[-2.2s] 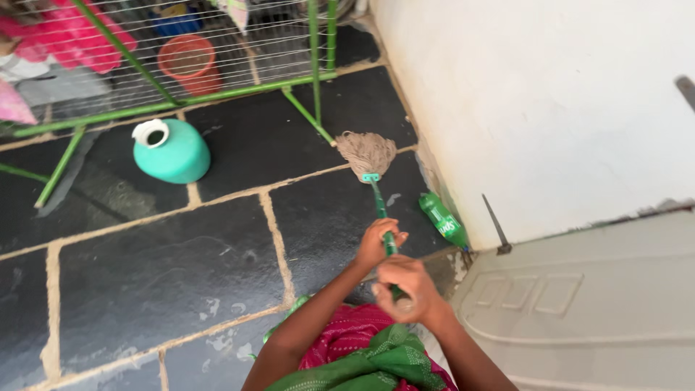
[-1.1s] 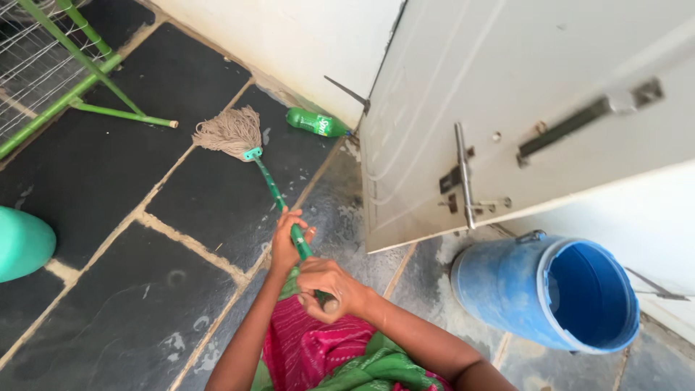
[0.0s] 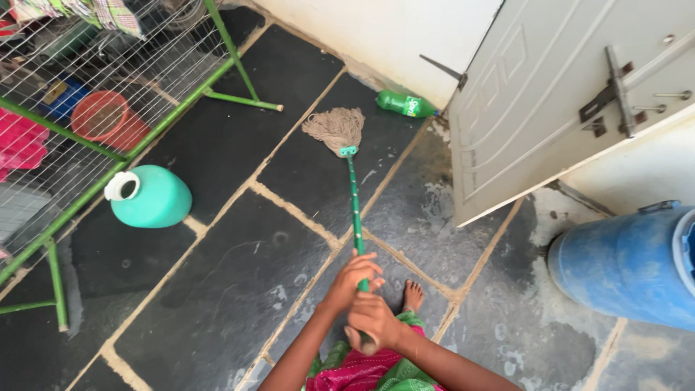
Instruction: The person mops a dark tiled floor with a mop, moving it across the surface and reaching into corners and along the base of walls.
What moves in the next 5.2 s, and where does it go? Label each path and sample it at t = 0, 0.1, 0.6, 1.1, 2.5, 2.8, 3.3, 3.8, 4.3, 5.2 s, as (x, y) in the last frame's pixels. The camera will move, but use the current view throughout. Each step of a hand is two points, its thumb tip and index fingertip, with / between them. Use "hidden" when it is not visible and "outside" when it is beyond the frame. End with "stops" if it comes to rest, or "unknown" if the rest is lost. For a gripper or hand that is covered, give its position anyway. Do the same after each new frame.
string mop with green handle: (355, 206) (352, 203) (364, 138) (364, 87) (377, 140) (377, 113) (387, 131) (402, 167) (396, 206) outside
left hand: (378, 279)/(364, 279) (383, 286)/(376, 283) (384, 198)/(386, 184) (369, 207)/(364, 185) (395, 207)/(394, 204) (387, 170)/(393, 164) (408, 176)/(404, 159) (451, 180)/(444, 177) (456, 203)/(445, 192) (257, 356)/(247, 349)
right hand: (353, 326)/(362, 328) (356, 328)/(368, 332) (378, 222)/(384, 221) (374, 157)/(378, 155) (377, 224)/(383, 221) (382, 186)/(383, 182) (402, 198)/(413, 202) (515, 172)/(514, 187) (589, 141)/(574, 157) (270, 335)/(274, 340)

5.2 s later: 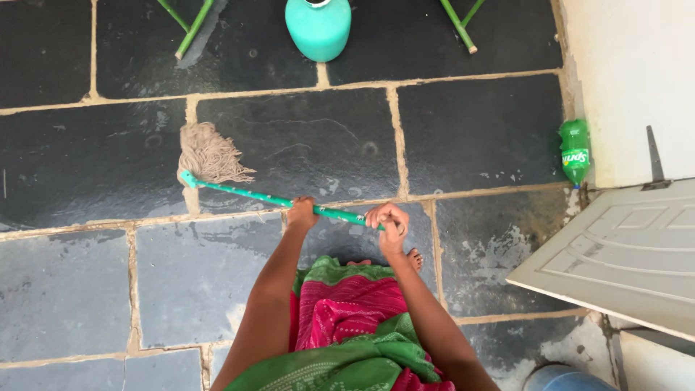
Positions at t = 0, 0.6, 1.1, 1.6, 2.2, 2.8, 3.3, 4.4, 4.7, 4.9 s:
string mop with green handle: (271, 200) (294, 230) (473, 304) (596, 368) outside (592, 386) (611, 347) outside (560, 377) (594, 353)
left hand: (317, 213)/(315, 202) (329, 233)/(314, 206) (445, 282)/(450, 251) (545, 375)/(556, 334) outside outside (535, 360)/(564, 359) outside outside (545, 364)/(548, 364)
right hand: (382, 215)/(379, 221) (415, 281)/(412, 286) outside outside outside outside outside outside outside outside

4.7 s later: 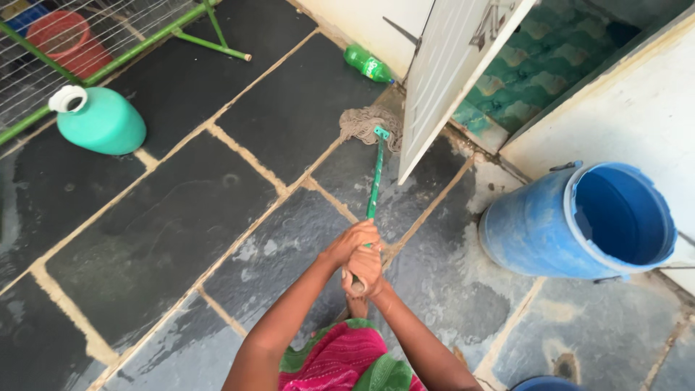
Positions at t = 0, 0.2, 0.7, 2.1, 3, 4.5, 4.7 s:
string mop with green handle: (376, 190) (390, 158) (395, 153) (278, 330) outside outside outside
left hand: (378, 247)/(368, 247) (389, 197)/(393, 196) (409, 192)/(405, 179) (342, 298)/(339, 290) (364, 369)/(329, 346) outside outside
right hand: (347, 271)/(350, 271) (373, 223)/(374, 222) (382, 214)/(381, 217) (396, 317)/(391, 288) outside outside outside

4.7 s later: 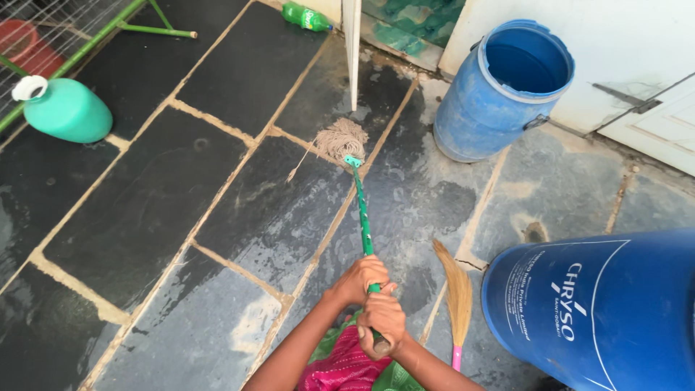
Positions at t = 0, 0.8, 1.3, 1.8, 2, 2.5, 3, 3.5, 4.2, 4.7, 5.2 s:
string mop with green handle: (364, 219) (383, 147) (378, 214) (373, 229) (378, 218) (389, 184) (396, 203) (414, 131) (419, 140) (375, 227) (395, 165)
left hand: (394, 288)/(374, 286) (397, 203)/(396, 200) (392, 291)/(392, 283) (377, 317)/(377, 308) (387, 297)/(391, 285) (425, 199)/(418, 197) (411, 256)/(402, 252) (396, 209)/(399, 188) (408, 224)/(409, 196) (373, 284)/(374, 275) (374, 219)/(386, 197)
right hand: (364, 323)/(362, 325) (394, 216)/(395, 215) (380, 318)/(380, 316) (367, 345)/(366, 346) (374, 311)/(372, 311) (401, 243)/(406, 241) (377, 312)/(398, 319) (416, 214)/(414, 210) (412, 213)/(415, 215) (335, 329)/(344, 330) (364, 243)/(369, 245)

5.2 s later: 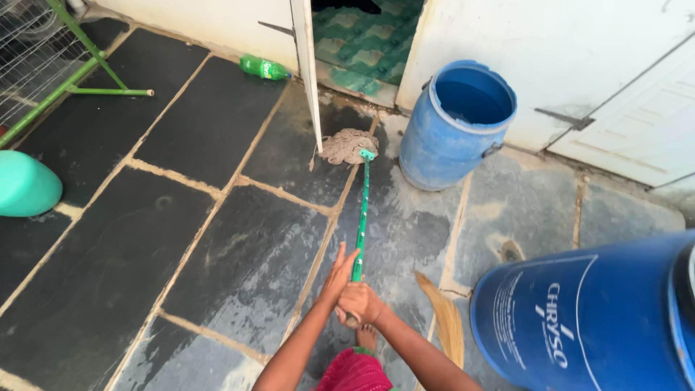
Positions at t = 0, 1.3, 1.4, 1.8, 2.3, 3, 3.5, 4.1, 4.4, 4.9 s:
string mop with green handle: (363, 217) (345, 291) (347, 278) (369, 196) (385, 170) (409, 229) (408, 278) outside outside outside
left hand: (350, 273)/(358, 249) (327, 368)/(338, 341) (321, 359)/(340, 330) (320, 315)/(319, 291) (368, 262)/(364, 246) (455, 247)/(446, 245) (439, 285)/(430, 277) outside outside outside
right hand: (341, 307)/(346, 310) outside (315, 386)/outside (348, 277)/(350, 276) (366, 236)/(371, 238) (524, 270)/(515, 270) (602, 266)/(567, 256) (285, 368)/(278, 372) outside outside

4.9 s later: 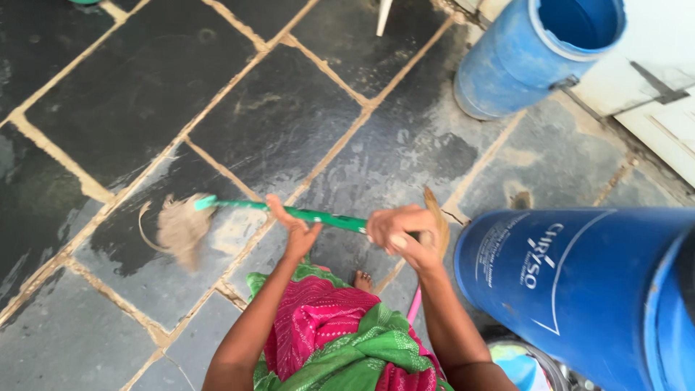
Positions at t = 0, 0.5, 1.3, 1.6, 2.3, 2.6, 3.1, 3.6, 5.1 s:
string mop with green handle: (288, 211) (487, 213) (457, 244) (377, 236) (242, 227) (192, 252) (88, 317) outside outside
left hand: (321, 218)/(274, 199) (483, 240)/(490, 203) (474, 263)/(480, 250) (404, 254)/(408, 241) (267, 233)/(267, 221) (234, 248)/(232, 236) (144, 295)/(141, 288) (38, 349)/(14, 346) outside
right hand: (397, 237)/(398, 250) (604, 331)/(590, 338) outside/(673, 326) (557, 313)/(540, 300) (360, 218)/(353, 212) (308, 209)/(303, 213) (171, 248)/(172, 256) outside outside

